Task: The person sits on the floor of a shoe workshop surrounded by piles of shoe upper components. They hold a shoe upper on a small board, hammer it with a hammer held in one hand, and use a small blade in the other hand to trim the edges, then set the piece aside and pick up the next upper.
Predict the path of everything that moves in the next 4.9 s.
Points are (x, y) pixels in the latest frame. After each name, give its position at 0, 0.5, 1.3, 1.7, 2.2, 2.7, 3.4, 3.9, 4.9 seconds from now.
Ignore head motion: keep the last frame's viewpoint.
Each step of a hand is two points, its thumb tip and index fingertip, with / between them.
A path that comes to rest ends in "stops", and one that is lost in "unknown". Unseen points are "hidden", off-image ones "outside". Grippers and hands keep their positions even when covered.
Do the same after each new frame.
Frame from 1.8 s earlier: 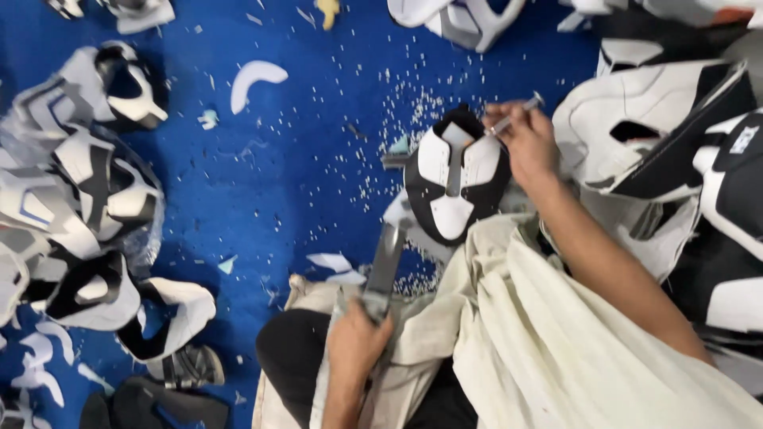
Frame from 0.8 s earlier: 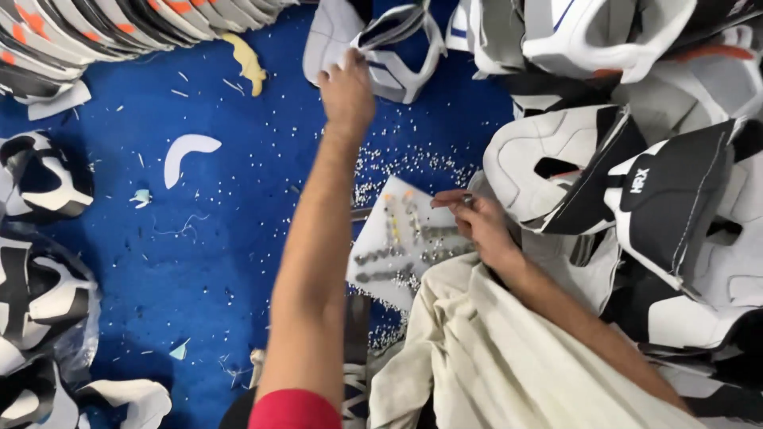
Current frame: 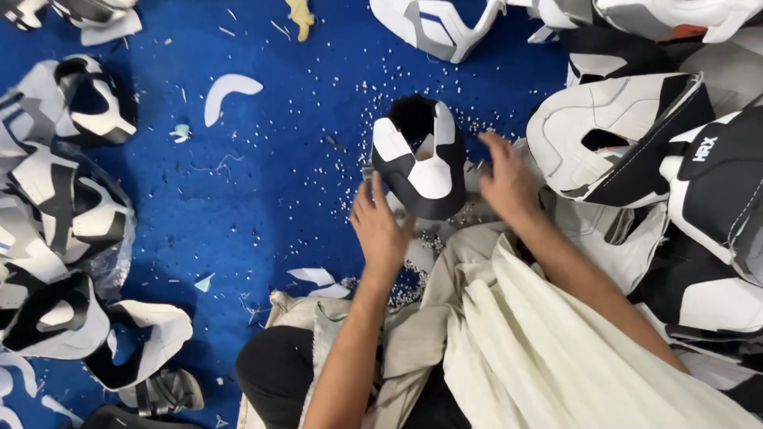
flat metal hammer bar with wrapped handle: (382, 310) (382, 310) (382, 310) (385, 293) (387, 273) (372, 298) (425, 240) (392, 322) (417, 277)
black and white shoe upper: (420, 157) (420, 157) (459, 146) (455, 180) (461, 175) stops
left hand: (413, 214)/(376, 173) (407, 197)/(395, 176) (420, 169)/(436, 143) (431, 228)/(450, 215) (404, 288)/(394, 256) (383, 338)/(352, 293) (431, 286)/(407, 270) (433, 293)/(407, 277) (442, 264)/(414, 259)
right hand: (486, 173)/(479, 136) (509, 177)/(499, 165) (481, 164)/(476, 125) (493, 230)/(469, 200) (455, 181)/(452, 178) (449, 187)/(449, 189) (462, 162)/(458, 169) (448, 187)/(442, 179) (456, 168)/(445, 167)

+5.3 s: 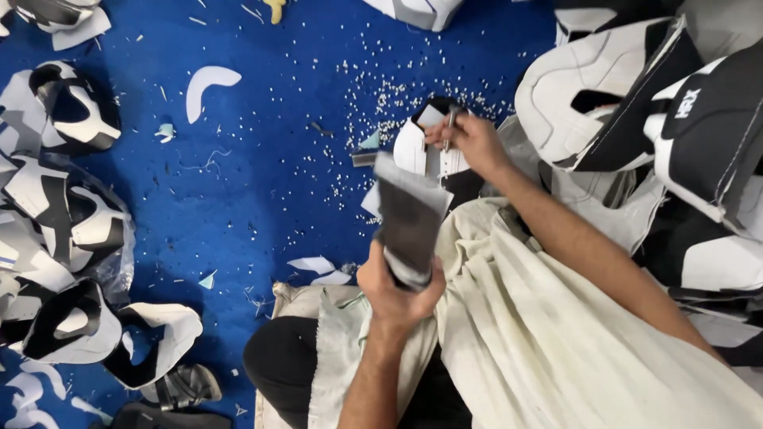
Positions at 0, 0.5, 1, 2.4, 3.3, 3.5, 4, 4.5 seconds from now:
flat metal hammer bar with wrapped handle: (409, 232) (403, 223) (397, 224) (391, 228) (401, 219) (379, 224) (375, 215) (357, 245)
small metal punch blade: (451, 127) (458, 118) (468, 113) (429, 149) (430, 127) (431, 122) (428, 116) (463, 111)
left hand: (438, 258)/(402, 232) (433, 259)/(399, 237) (416, 264)/(391, 251) (412, 264)/(386, 254) (416, 261)/(390, 250) (415, 260)/(379, 241) (412, 252)/(381, 236) (375, 283)/(348, 279)
right hand: (446, 129)/(439, 132) (454, 115)/(447, 121) (462, 109)/(457, 114) (419, 152)/(415, 155) (424, 164)/(416, 154) (423, 126)/(422, 128) (420, 116)/(416, 118) (463, 101)/(454, 110)

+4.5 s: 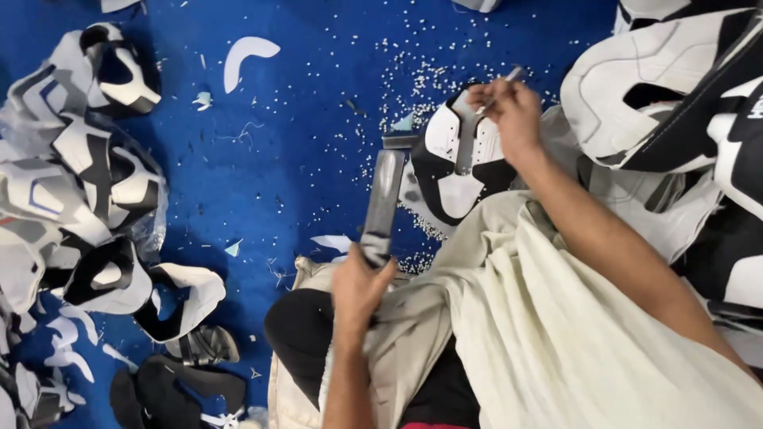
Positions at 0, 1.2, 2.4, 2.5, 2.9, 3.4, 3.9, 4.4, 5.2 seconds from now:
flat metal hammer bar with wrapped handle: (380, 220) (324, 249) stops
small metal punch blade: (500, 92) (474, 147) (474, 157) (472, 157) (517, 106) (525, 155) (521, 144) (501, 189) hidden
black and white shoe upper: (463, 155) (463, 155) (463, 155) (463, 155) (464, 135) hidden hidden hidden hidden
white and grey shoe upper with blue stripes: (479, 4) (479, 4) (479, 4) (479, 4) (479, 4) (479, 4) (449, 106) (405, 220) (445, 130)
left hand: (394, 261)/(367, 255) (505, 362)/(526, 348) (520, 349)/(533, 319) (491, 351)/(502, 318) (438, 146)/(399, 131) outside (448, 185)/(444, 153) (403, 223)/(374, 193) (438, 199)/(454, 174)
right hand: (501, 80)/(489, 90) (466, 144)/(459, 151) (464, 153)/(460, 159) (464, 154)/(458, 160) (513, 113)/(516, 92) (522, 138)/(499, 149) (537, 120)/(506, 144) (474, 197)/(462, 178) (500, 175)/(471, 150)

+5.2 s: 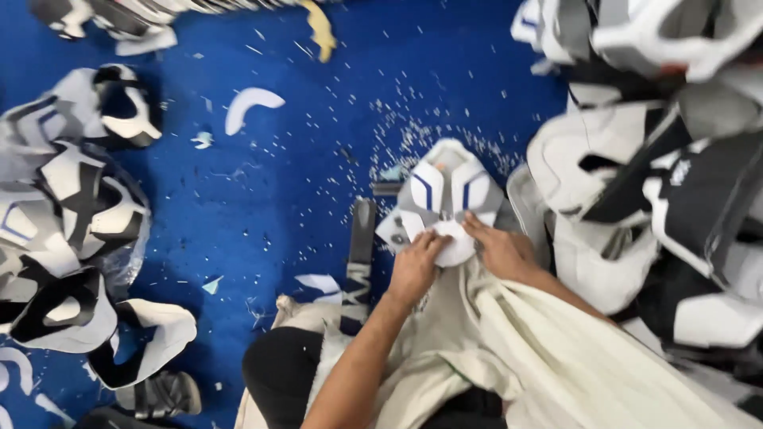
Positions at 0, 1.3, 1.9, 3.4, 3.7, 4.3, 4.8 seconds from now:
flat metal hammer bar with wrapped handle: (359, 268) (358, 267) (372, 275) (430, 245) (427, 252) (449, 233) (430, 282)
small metal punch blade: hidden (460, 207) (454, 224) hidden (462, 192) (464, 185) (466, 179)
left hand: (433, 261)/(449, 239) (367, 323)/(353, 301) (420, 345)/(384, 312) (437, 294)/(416, 288) (435, 285)/(409, 264) (439, 284)/(416, 262) (445, 280)/(423, 272)
right hand: (488, 243)/(464, 219) (455, 211)/(453, 212) (449, 229)/(436, 217) (462, 222)/(454, 214) (457, 196)/(449, 193) (459, 211)/(449, 200) (462, 181)/(458, 181)

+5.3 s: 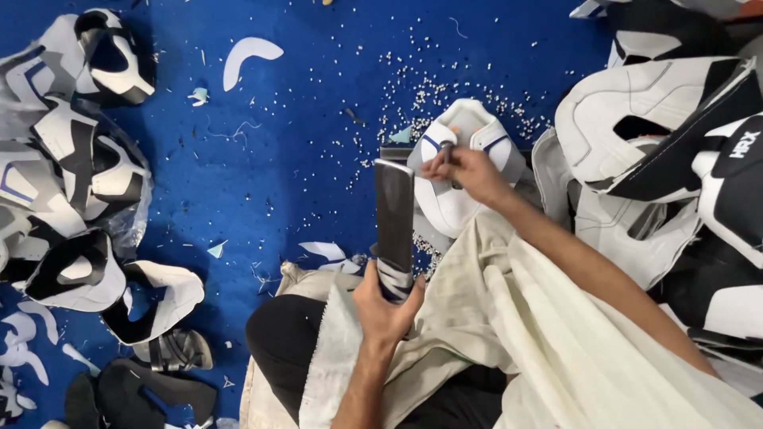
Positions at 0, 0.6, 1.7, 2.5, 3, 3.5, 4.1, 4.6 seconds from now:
flat metal hammer bar with wrapped handle: (395, 238) (411, 227) (411, 222) (385, 279) (340, 264) (389, 272) (395, 269) (406, 264)
small metal punch blade: (446, 157) (446, 167) (452, 152) (445, 130) (452, 119) (525, 97) (549, 107) hidden
white and grey shoe upper with blue stripes: (460, 166) (460, 166) (460, 166) (460, 166) (460, 166) (460, 166) (494, 91) (44, 180)
left hand: (421, 274)/(394, 261) (426, 267)/(403, 258) (428, 259)/(403, 253) (427, 264)/(374, 247) (420, 277)/(383, 247) (398, 301)/(360, 287) (446, 117)/(419, 113) (384, 250)/(387, 242)
right hand: (442, 162)/(438, 160) (444, 179)/(434, 173) (449, 155)/(438, 147) (438, 136)/(434, 135) (446, 116)/(444, 119) (526, 93)/(515, 91) (536, 105)/(526, 95) (756, 18)/outside

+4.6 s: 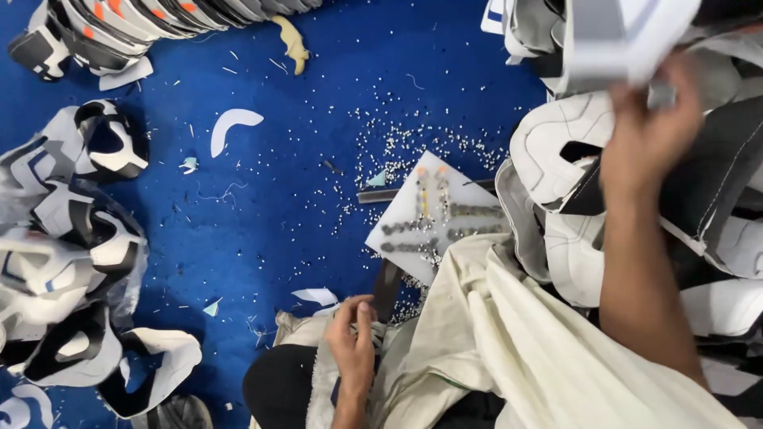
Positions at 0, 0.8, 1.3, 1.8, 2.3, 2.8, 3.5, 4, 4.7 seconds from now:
flat metal hammer bar with wrapped handle: (383, 304) (383, 304) (383, 304) (374, 319) (358, 295) (400, 261) (395, 254) (406, 247) (395, 241)
small metal punch blade: hidden hidden (454, 246) (436, 207) (433, 211) (438, 210) (433, 208) (437, 196) (445, 179)
white and grey shoe upper with blue stripes: (626, 38) (419, 155) (424, 213) (425, 204) stops
left hand: (365, 304)/(368, 297) (399, 183)/(404, 160) (421, 281)/(427, 252) (381, 359)/(358, 318) (384, 355)/(348, 313) (416, 309)/(393, 298) (417, 303)/(396, 290) (420, 298)/(397, 286) (418, 299)/(391, 281)
right hand: (610, 84)/(637, 57) (440, 161)/(429, 135) (460, 248)/(440, 235) (428, 217)/(427, 217) (428, 218)/(428, 216) (437, 216)/(428, 203) (437, 217)/(431, 209) (441, 218)/(427, 202) (440, 174)/(435, 176)

